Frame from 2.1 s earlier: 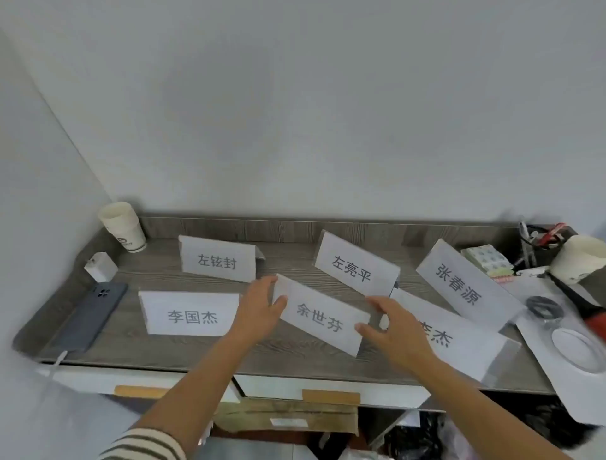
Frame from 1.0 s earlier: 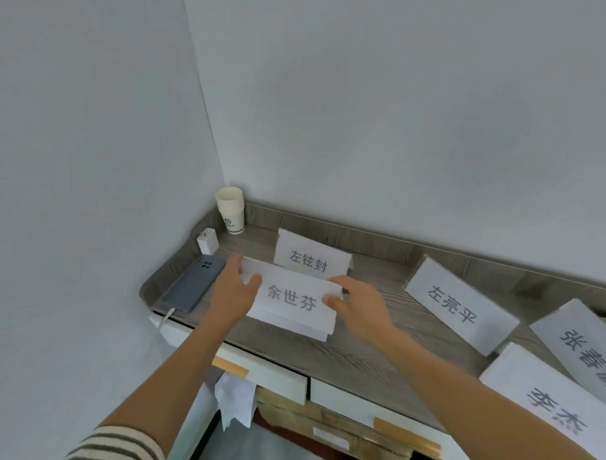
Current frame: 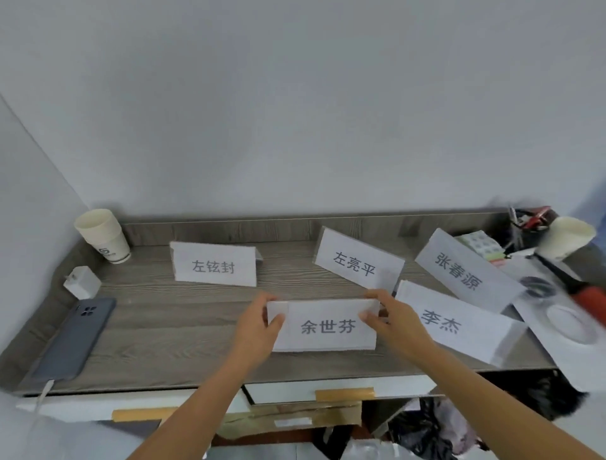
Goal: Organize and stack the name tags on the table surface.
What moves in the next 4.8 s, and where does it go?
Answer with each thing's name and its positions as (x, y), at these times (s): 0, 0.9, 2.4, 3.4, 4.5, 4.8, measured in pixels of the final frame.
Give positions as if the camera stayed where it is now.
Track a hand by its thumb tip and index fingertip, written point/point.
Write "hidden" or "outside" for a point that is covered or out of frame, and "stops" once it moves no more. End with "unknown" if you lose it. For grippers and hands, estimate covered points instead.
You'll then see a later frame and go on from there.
name tag 余世芬: (324, 325) (343, 348) hidden hidden hidden hidden
name tag 李杰: (454, 324) (336, 314) (318, 315) hidden hidden hidden
name tag 左铉封: (215, 265) (215, 265) (227, 243) (344, 313) hidden hidden
name tag 左亮平: (358, 262) (358, 262) (358, 262) (358, 262) (346, 298) (356, 304)
left hand: (280, 314)/(278, 299) (276, 282)/(286, 279) (220, 319)/(212, 310) (295, 279)/(294, 268) (272, 269)/(289, 266) (303, 268)/(306, 266)
right hand: (360, 313)/(361, 299) (350, 298)/(344, 283) (257, 241)/(252, 234) (373, 287)/(370, 269) (385, 293)/(378, 280) (388, 306)/(391, 271)

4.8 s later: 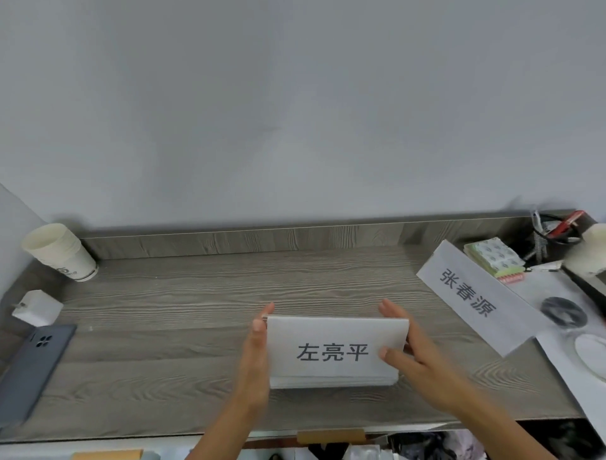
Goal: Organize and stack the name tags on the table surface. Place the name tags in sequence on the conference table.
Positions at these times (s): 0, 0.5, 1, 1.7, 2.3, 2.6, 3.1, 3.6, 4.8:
name tag 左亮平: (336, 350) (363, 347) (363, 348) hidden hidden hidden hidden hidden hidden
name tag 张春源: (476, 296) (476, 296) (404, 266) (354, 341) (364, 361) (432, 435) outside hidden hidden
left hand: (261, 319)/(277, 299) (299, 296)/(317, 291) (297, 287)/(321, 295) (293, 287)/(316, 291) (319, 296)/(334, 307) (400, 345)/(411, 367) outside unknown
right hand: (377, 349)/(382, 303) (515, 309)/(550, 285) (499, 302)/(491, 280) (414, 336)/(421, 301) (432, 352)/(443, 331) outside unknown

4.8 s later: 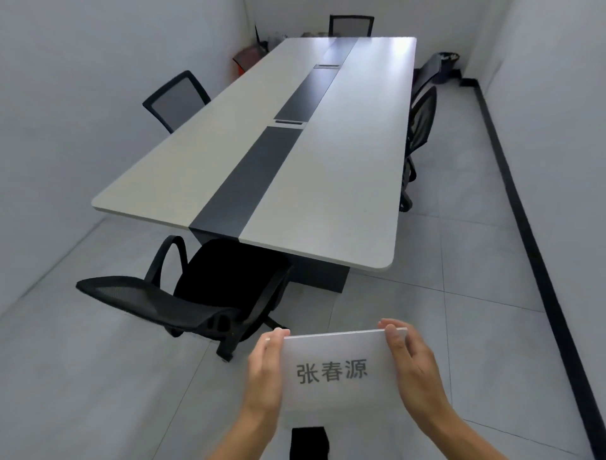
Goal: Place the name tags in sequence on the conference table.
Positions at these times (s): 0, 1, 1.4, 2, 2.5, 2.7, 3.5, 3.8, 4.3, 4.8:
name tag 张春源: (337, 369) (352, 181) (349, 177) (338, 150) (283, 143) (270, 148) (261, 148) stops
left hand: (280, 327)/(297, 340) (329, 153)/(332, 166) (341, 163)/(333, 165) (318, 136)/(318, 136) (248, 176)/(238, 175) (249, 182)/(238, 180) (247, 180)/(238, 183) (250, 176)/(247, 178) (324, 172)/(323, 160) (328, 161)/(326, 156)
right hand: (391, 327)/(378, 325) (374, 158)/(368, 166) (366, 155)/(363, 164) (349, 143)/(351, 139) (291, 136)/(295, 136) (277, 141)/(282, 142) (269, 142)/(279, 138) (292, 136)/(297, 140) (346, 159)/(353, 153) (362, 154)/(365, 151)

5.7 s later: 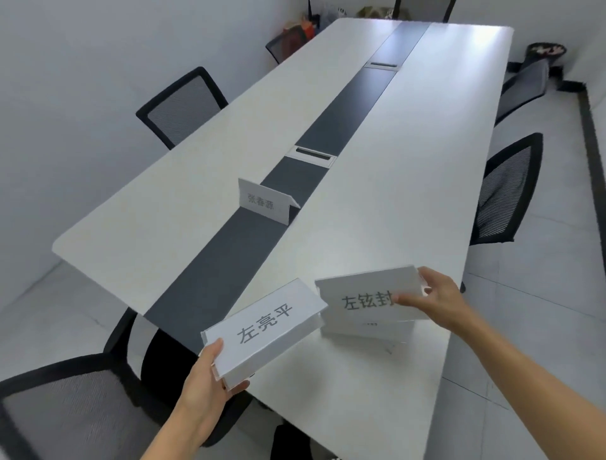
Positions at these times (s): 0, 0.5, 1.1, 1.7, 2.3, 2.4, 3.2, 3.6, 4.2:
name tag 左铉封: (370, 298) (186, 341) outside outside outside outside outside outside (40, 54)
name tag 左亮平: (265, 326) (106, 414) outside outside outside outside outside outside (81, 93)
left hand: (222, 340)/(238, 334) outside outside outside outside outside outside outside (40, 65)/(46, 69)
right hand: (393, 298)/(400, 283) (246, 310)/(246, 303) outside outside outside outside outside outside (53, 65)/(74, 73)

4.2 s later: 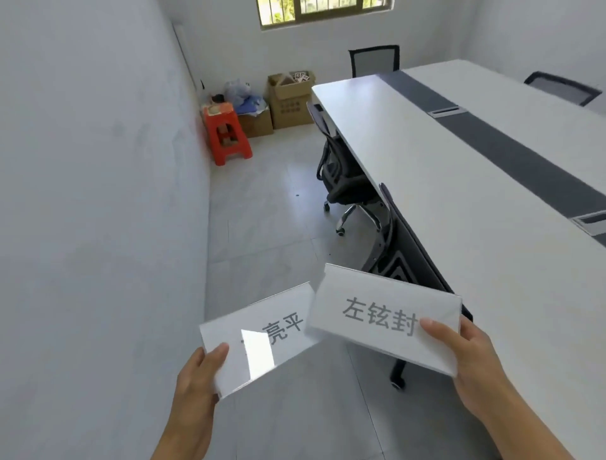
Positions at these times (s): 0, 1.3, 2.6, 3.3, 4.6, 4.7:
name tag 左铉封: (383, 317) (532, 204) (569, 221) (576, 220) stops
name tag 左亮平: (264, 336) (435, 151) (461, 162) (451, 142) (289, 89) (293, 80)
left hand: (227, 347)/(239, 343) (419, 136)/(422, 143) (447, 148)/(452, 153) (431, 124)/(436, 134) (273, 84)/(278, 90) (279, 76)/(283, 81)
right hand: (420, 322)/(415, 305) (540, 202)/(553, 205) (577, 213)/(584, 208) (490, 145)/(487, 150) (301, 82)/(308, 84) (306, 71)/(314, 74)

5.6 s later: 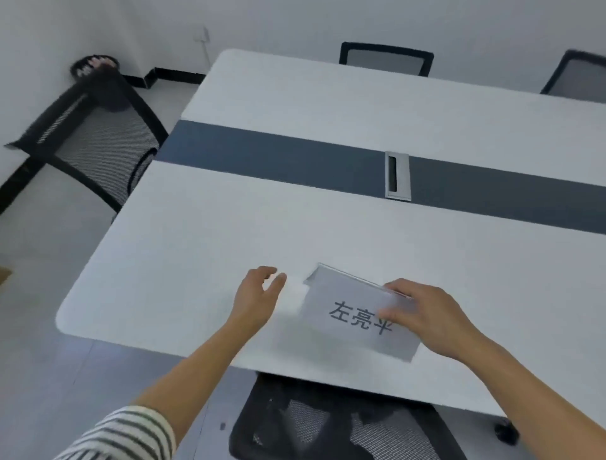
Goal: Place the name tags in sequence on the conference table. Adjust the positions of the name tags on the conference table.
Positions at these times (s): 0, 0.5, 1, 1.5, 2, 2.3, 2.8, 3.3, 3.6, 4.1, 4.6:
name tag 左亮平: (363, 316) (373, 215) (369, 201) (372, 201) (369, 204) (369, 204) (369, 204) hidden hidden hidden hidden
left hand: (280, 272)/(278, 269) (296, 273)/(276, 254) (295, 273)/(275, 259) (296, 272)/(276, 259) (294, 276)/(280, 257) (301, 334)/(304, 329) outside outside outside outside outside
right hand: (377, 311)/(378, 299) (386, 211)/(387, 204) (369, 214)/(374, 189) (372, 221)/(374, 190) (378, 279)/(379, 276) (412, 417)/(411, 407) outside outside unknown

